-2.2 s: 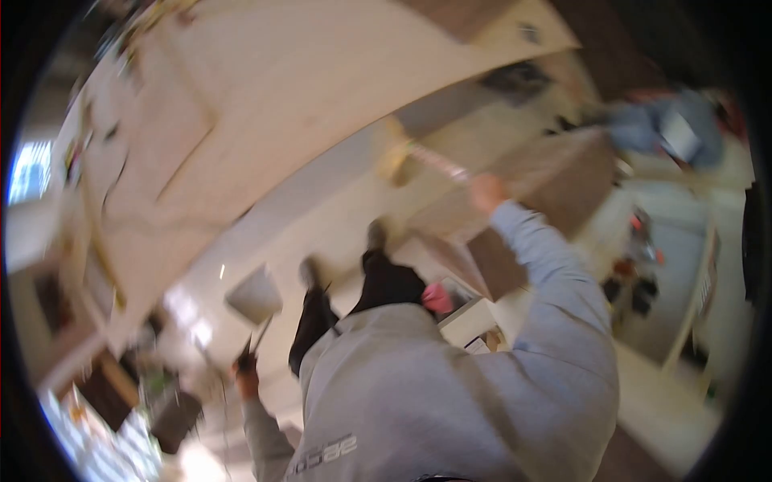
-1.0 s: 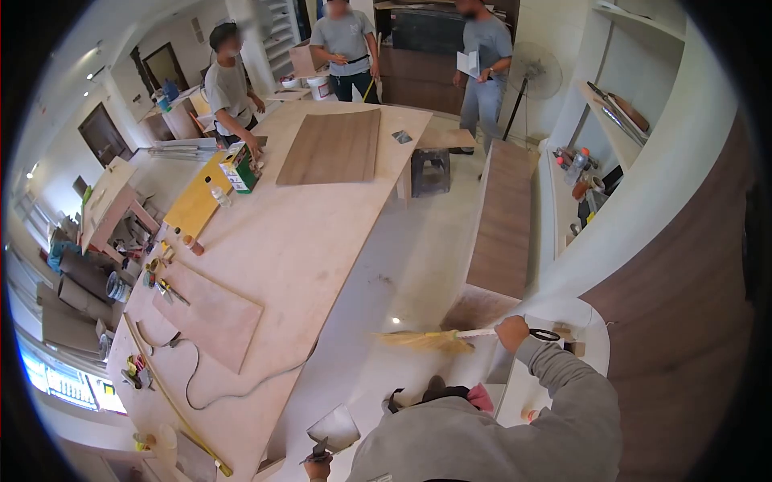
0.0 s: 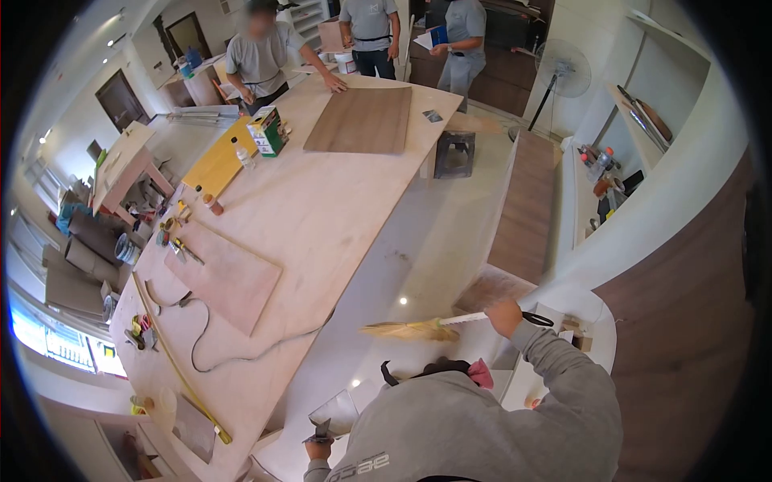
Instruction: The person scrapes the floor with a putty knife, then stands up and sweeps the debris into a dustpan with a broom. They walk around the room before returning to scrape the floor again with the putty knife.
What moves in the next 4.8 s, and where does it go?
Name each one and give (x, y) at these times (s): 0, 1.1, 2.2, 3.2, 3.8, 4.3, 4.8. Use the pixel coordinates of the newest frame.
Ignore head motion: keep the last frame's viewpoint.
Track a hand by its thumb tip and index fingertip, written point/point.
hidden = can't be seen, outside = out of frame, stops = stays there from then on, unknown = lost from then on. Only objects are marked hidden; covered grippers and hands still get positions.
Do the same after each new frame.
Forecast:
straw broom with white handle: (434, 323) (402, 317) (414, 208) (381, 258) (431, 212) (401, 228) (439, 209)
long-handled metal dustpan: (335, 415) (363, 395) (371, 359) (385, 338) (389, 291) (392, 292) (387, 302)
putty knife with black and yellow handle: (321, 433) (365, 431) (388, 408) (386, 380) (382, 330) (380, 327) (385, 344)
left hand: (334, 441)/(328, 438) (380, 429)/(374, 429) (400, 402)/(394, 400) (397, 377)/(391, 376) (390, 329)/(386, 326) (391, 325)/(386, 323) (397, 339)/(391, 340)
right hand: (490, 315)/(493, 315) (436, 268)/(439, 269) (439, 181)/(442, 182) (418, 223)/(419, 226) (466, 191)/(467, 193) (456, 203)/(454, 204) (466, 183)/(467, 185)

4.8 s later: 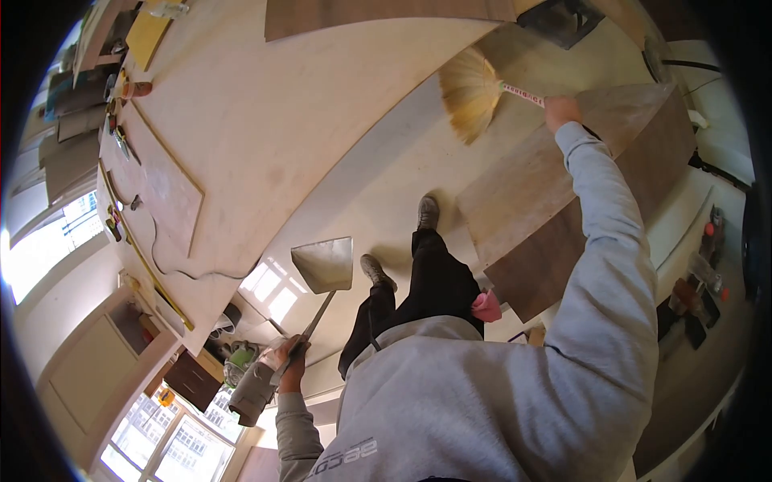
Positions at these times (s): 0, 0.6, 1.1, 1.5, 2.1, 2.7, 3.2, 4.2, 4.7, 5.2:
straw broom with white handle: (495, 87) (502, 102) (492, 137) (523, 119) (532, 119) stops
long-handled metal dustpan: (324, 266) (314, 260) (278, 269) (294, 284) (324, 235) (373, 215) (349, 217) (469, 147) (474, 151) (486, 143)
putty knife with black and yellow handle: (293, 349) (280, 321) (257, 331) (272, 334) (294, 318) (344, 300) (314, 288) (284, 297) (303, 280) (319, 263)
left hand: (309, 344)/(304, 339) (293, 328)/(289, 319) (269, 334)/(265, 328) (284, 339)/(281, 334) (307, 316)/(304, 311) (356, 310)/(353, 300) (323, 299)/(324, 289) (296, 304)/(294, 306) (317, 284)/(314, 285) (332, 265)/(330, 266)
right hand: (551, 107)/(552, 108) (591, 216)/(594, 202) (546, 223)/(548, 228) (582, 181)/(583, 188) (584, 197)/(590, 181) (367, 286)/(358, 272) (347, 277)/(348, 268) (489, 163)/(489, 165) (503, 150)/(499, 157) (504, 145)/(507, 149)

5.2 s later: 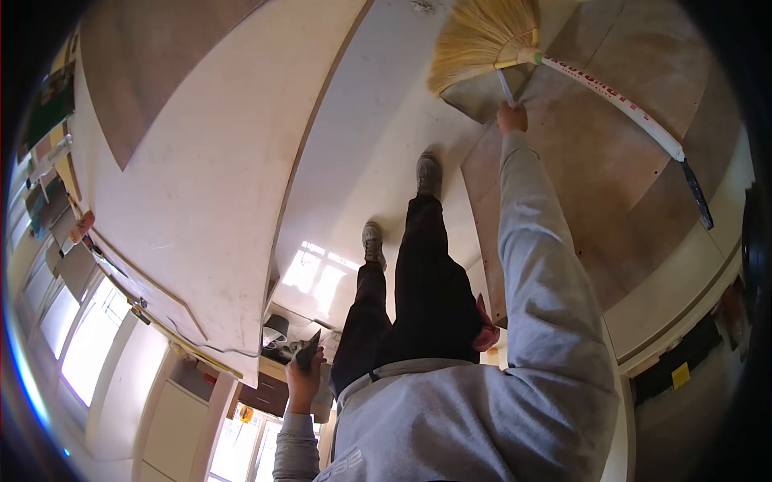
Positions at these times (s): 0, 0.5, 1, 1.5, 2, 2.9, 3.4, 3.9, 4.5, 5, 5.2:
putty knife with black and yellow handle: (306, 354) (296, 326) (303, 362) (360, 392) (388, 390) (399, 358) (429, 267) (451, 235) stops
left hand: (319, 354)/(319, 350) (307, 327)/(316, 323) (311, 368)/(318, 352) (297, 382)/(301, 379) (343, 385)/(339, 382) (397, 359)/(390, 359) (431, 260)/(429, 266) (451, 229)/(447, 235) stops
right hand: (503, 101)/(508, 103) (435, 151)/(440, 141) (316, 383)/(319, 379) (359, 403)/(368, 395) (380, 400)/(385, 396) (395, 367)/(390, 365) (432, 267)/(428, 266) (451, 233)/(446, 234) stops

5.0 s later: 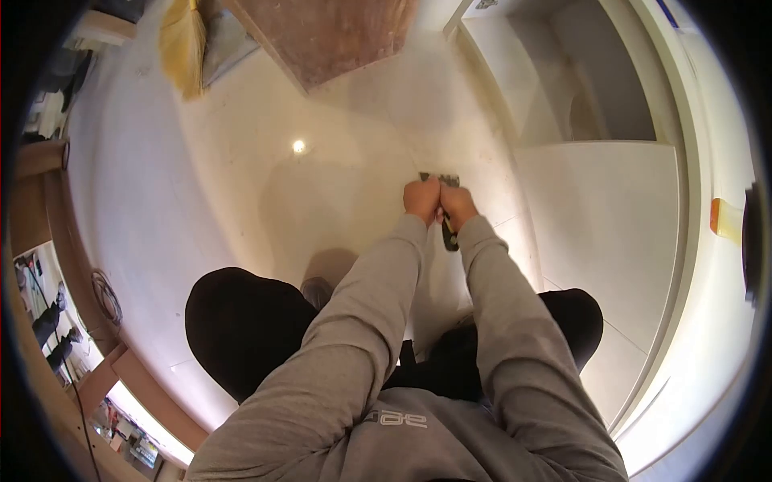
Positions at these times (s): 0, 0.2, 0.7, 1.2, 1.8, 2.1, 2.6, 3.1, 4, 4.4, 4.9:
putty knife with black and yellow handle: (443, 189) (444, 185) (445, 177) (441, 184) (439, 165) (442, 167) (434, 191) (431, 177) (440, 194) (441, 185) (440, 182)
left hand: (433, 176)/(437, 191) (434, 176)/(438, 191) (436, 167)/(446, 180) (433, 167)/(443, 184) (430, 151)/(436, 169) (439, 167)/(444, 181) (443, 192)/(446, 198) (427, 200)/(419, 193) (426, 178)/(438, 193) (426, 176)/(441, 188) (425, 172)/(441, 190)
right hand: (436, 178)/(435, 196) (441, 179)/(437, 198) (441, 173)/(440, 190) (437, 177)/(438, 194) (434, 154)/(437, 173) (436, 152)/(432, 163) (426, 170)/(424, 171) (427, 156)/(422, 157) (427, 177)/(428, 180) (430, 173)/(438, 179) (431, 165)/(435, 175)

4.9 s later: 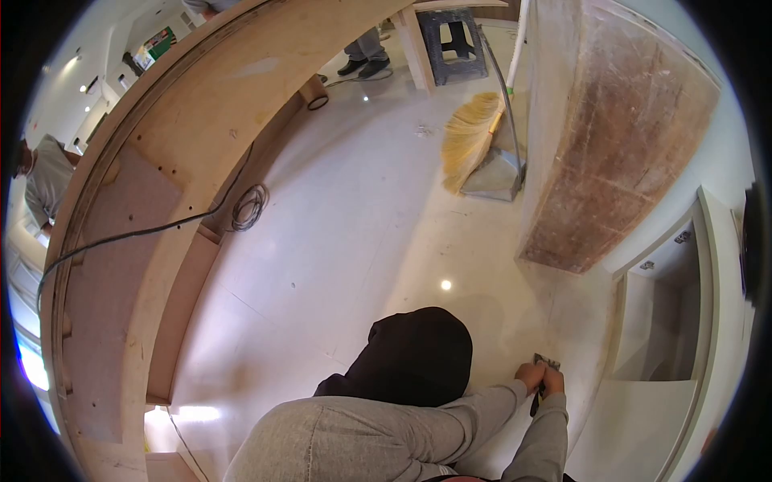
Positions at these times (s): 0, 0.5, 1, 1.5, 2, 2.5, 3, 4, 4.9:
putty knife with black and yellow handle: (543, 374) (543, 373) (536, 374) (477, 379) (443, 366) (497, 364) (481, 411) (456, 389) (446, 420)
left hand: (543, 358)/(542, 377) (542, 359)/(541, 379) (539, 362)/(539, 379) (482, 374)/(478, 384) (452, 377)/(450, 381) (492, 405)/(461, 385) (435, 427)/(450, 404) (417, 410)/(430, 388) (416, 432)/(427, 412)
right hand: (544, 361)/(540, 370) (544, 361)/(539, 369) (536, 364)/(530, 370) (485, 369)/(487, 381) (531, 320)/(535, 318) unknown

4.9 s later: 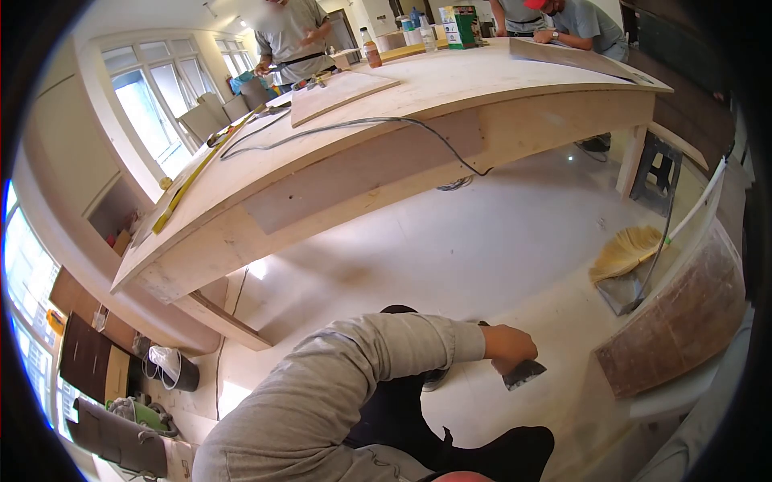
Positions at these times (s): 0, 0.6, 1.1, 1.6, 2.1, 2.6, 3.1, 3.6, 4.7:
putty knife with black and yellow handle: (521, 374) (527, 361) (533, 356) (542, 362) (544, 367) (554, 373) (554, 412) (546, 400) (535, 427)
left hand: (503, 368)/(515, 363) (506, 363)/(519, 353) (508, 357)/(527, 346) (529, 370)/(540, 352) (524, 374)/(542, 357) (529, 372)/(549, 365) (540, 408)/(567, 394) (539, 404)/(559, 385) (511, 431)/(533, 415)

